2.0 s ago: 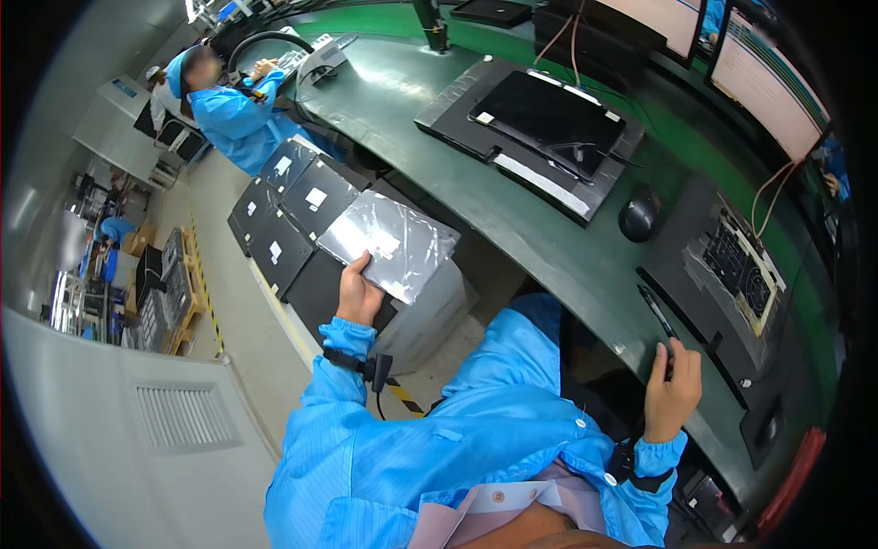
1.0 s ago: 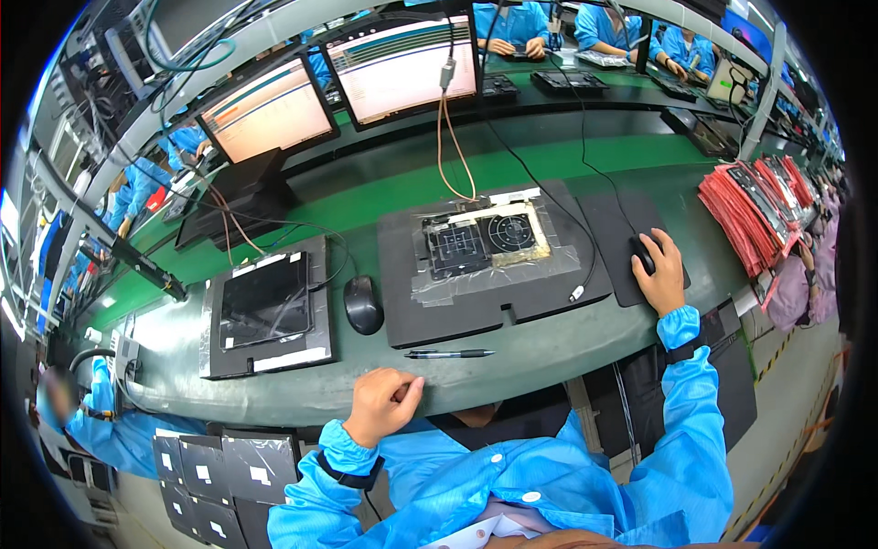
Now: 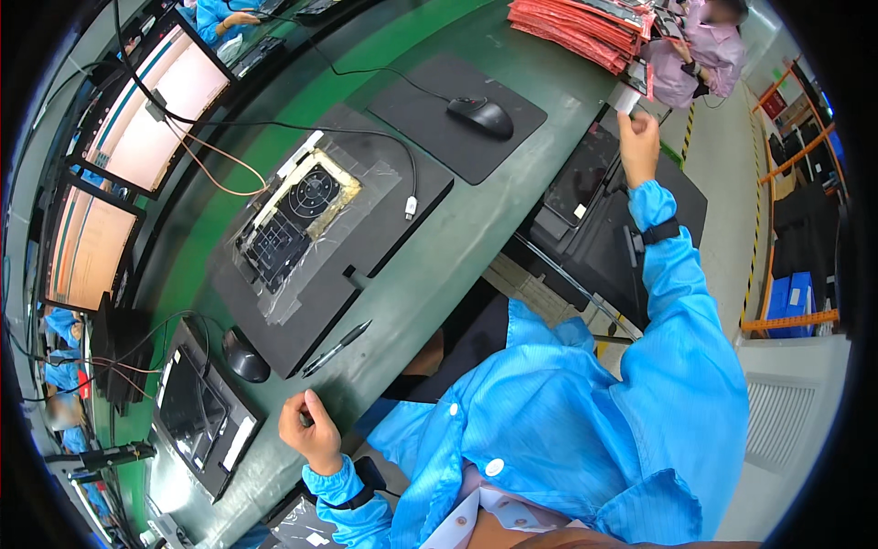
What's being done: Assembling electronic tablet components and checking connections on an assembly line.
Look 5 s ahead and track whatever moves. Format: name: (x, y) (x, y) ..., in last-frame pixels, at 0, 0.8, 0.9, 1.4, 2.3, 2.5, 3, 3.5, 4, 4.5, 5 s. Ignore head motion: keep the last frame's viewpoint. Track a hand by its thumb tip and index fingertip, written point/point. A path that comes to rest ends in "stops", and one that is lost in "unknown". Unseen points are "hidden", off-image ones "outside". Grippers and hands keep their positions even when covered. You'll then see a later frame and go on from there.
film-wrapped black tablet: (582, 176) (609, 182) (628, 194) (448, 356) (258, 422) (262, 421) (246, 421) (317, 215) (316, 219) (309, 219) (294, 229)
black cable with white plug: (410, 206) (410, 206) (410, 206) (374, 265) (307, 388) (310, 392) (298, 356) (388, 133) (380, 143) (373, 145) hidden
left hand: (306, 391)/(310, 398) (380, 403)/(379, 412) (384, 402)/(381, 409) (400, 416)/(419, 363) (280, 430)/(281, 406) (285, 428)/(287, 402) (289, 426)/(285, 399) (303, 390)/(291, 370) (329, 303)/(265, 269) (315, 300)/(268, 270) (298, 324)/(269, 296)
right hand: (609, 113)/(626, 119) (642, 176)/(635, 173) (668, 187)/(661, 183) (470, 263)/(451, 241) (329, 383)/(314, 366) (331, 386)/(317, 371) (339, 400)/(334, 383) (382, 151)/(368, 168) (371, 169)/(383, 166) (402, 198)/(380, 168) (376, 208)/(355, 174)

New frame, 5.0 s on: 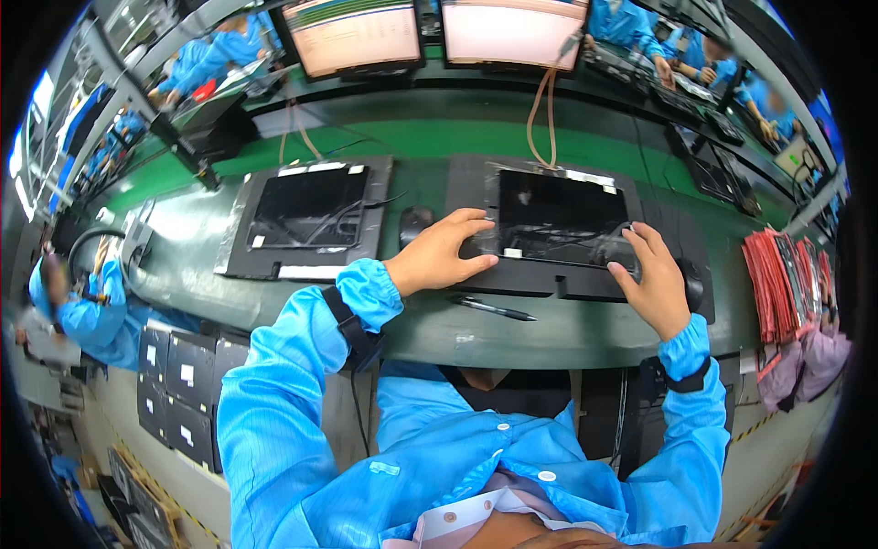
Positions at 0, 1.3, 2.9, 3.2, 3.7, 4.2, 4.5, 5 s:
film-wrapped black tablet: (229, 361) (229, 361) (229, 361) (229, 361) (229, 361) (247, 389) (250, 401) (242, 403)
film-wrapped black tablet: (307, 207) (218, 261) (306, 384) (241, 452) (233, 467) stops
black pen: (495, 309) (495, 309) (507, 342) (493, 339) (488, 344) (486, 343) (484, 347) (470, 329)
left hand: (489, 265)/(488, 226) (240, 292)/(240, 283) (310, 395)/(304, 374) (232, 463)/(237, 452) (255, 449)/(223, 453) (309, 417)/(265, 400) (306, 436)/(262, 416) (310, 396)/(289, 371)
right hand: (613, 268)/(624, 237) (430, 254)/(436, 229) (488, 330)/(476, 322) (471, 329)/(462, 324) (462, 336)/(454, 332) (458, 335)/(454, 332) (457, 342)/(452, 337) (495, 329)/(501, 307)

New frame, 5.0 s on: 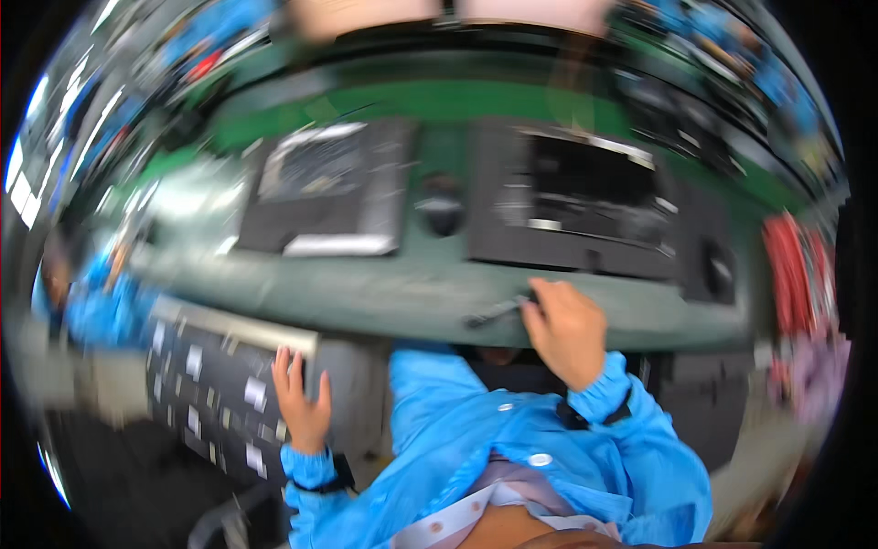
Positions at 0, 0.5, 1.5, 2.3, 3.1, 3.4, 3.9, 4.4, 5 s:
film-wrapped black tablet: hidden (732, 143) (696, 129) (752, 230) (751, 302) (748, 311) (784, 316) (336, 292) (296, 282)
black pen: (499, 310) (528, 279) (528, 279) (528, 279) (528, 279) (528, 279) (528, 279) (528, 279) hidden
black foam tray: hidden (701, 129) (662, 118) (740, 190) (756, 260) stops
film-wrapped black tablet: hidden (675, 112) (618, 113) (711, 152) (753, 215) stops
left hand: (325, 377)/(303, 352) (499, 318)/(511, 279) (468, 322)/(478, 309) (478, 308)/(487, 297) (488, 303)/(493, 292) (506, 305)/(509, 292) (509, 339)/(515, 299) (338, 332)/(334, 296) (299, 316)/(301, 289)
right hand: (525, 309)/(532, 286) (704, 279)/(710, 264) (710, 133)/(707, 148) (761, 257)/(753, 256) (756, 332)/(747, 325) (758, 340)/(744, 355) (788, 351)/(786, 339) (442, 208)/(451, 186) (430, 159)/(441, 142)

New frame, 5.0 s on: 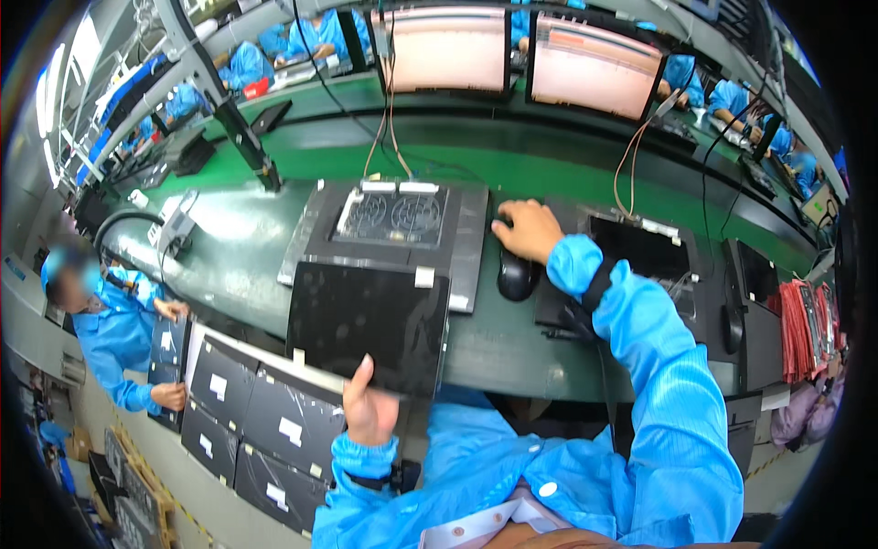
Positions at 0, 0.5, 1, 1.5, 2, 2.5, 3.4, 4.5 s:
film-wrapped black tablet: (368, 327) (374, 311) (361, 301) (355, 301) (356, 297) (385, 242) (398, 233) (406, 238)
black cable with small plug: hidden (483, 217) (449, 258) (424, 290) (427, 293) hidden hidden hidden
left hand: (367, 360)/(367, 333) (383, 338)/(381, 316) (358, 322)/(366, 305) (351, 325)/(358, 304) (355, 320)/(364, 300) (393, 250)/(408, 243) (375, 274)/(331, 237) (409, 322)/(413, 314)
right hand: (494, 227)/(503, 212) (482, 221)/(491, 225) (457, 261)/(451, 246) (438, 297)/(434, 285) (434, 296)/(432, 288) (450, 291)/(448, 255) (453, 285)/(448, 264) (609, 520)/(613, 515)

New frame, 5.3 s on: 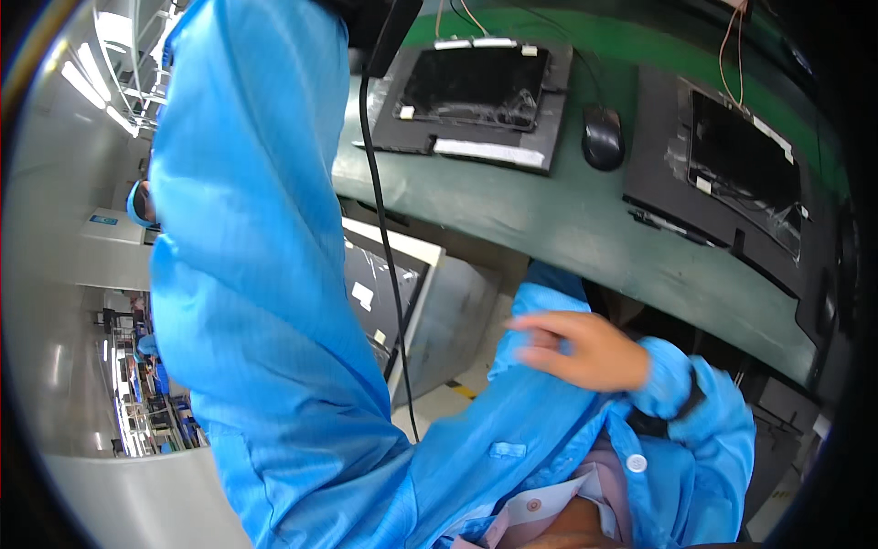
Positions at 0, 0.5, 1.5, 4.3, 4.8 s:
right hand: (525, 364)/(513, 327) (456, 286)/(458, 300) (698, 266)/(703, 263) outside (737, 148)/(718, 149)

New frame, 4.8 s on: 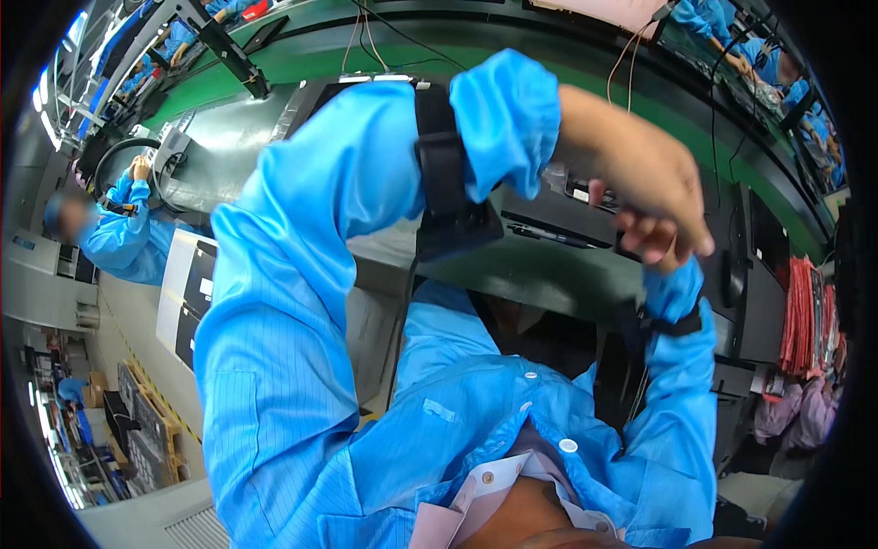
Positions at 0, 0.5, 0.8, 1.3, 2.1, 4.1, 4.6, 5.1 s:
left hand: (701, 267)/(662, 268) (730, 139)/(711, 147) (614, 32)/(615, 46) (460, 206)/(464, 213) (376, 410)/(374, 424) (394, 406)/(387, 410) (532, 245)/(517, 245) (527, 259)/(511, 263)
right hand: (607, 160)/(590, 164) (378, 384)/(376, 381) (453, 270)/(443, 289) (558, 332)/(555, 304) (575, 429)/(577, 428) (597, 396)/(599, 395) (609, 326)/(608, 320) (602, 281)/(604, 283)

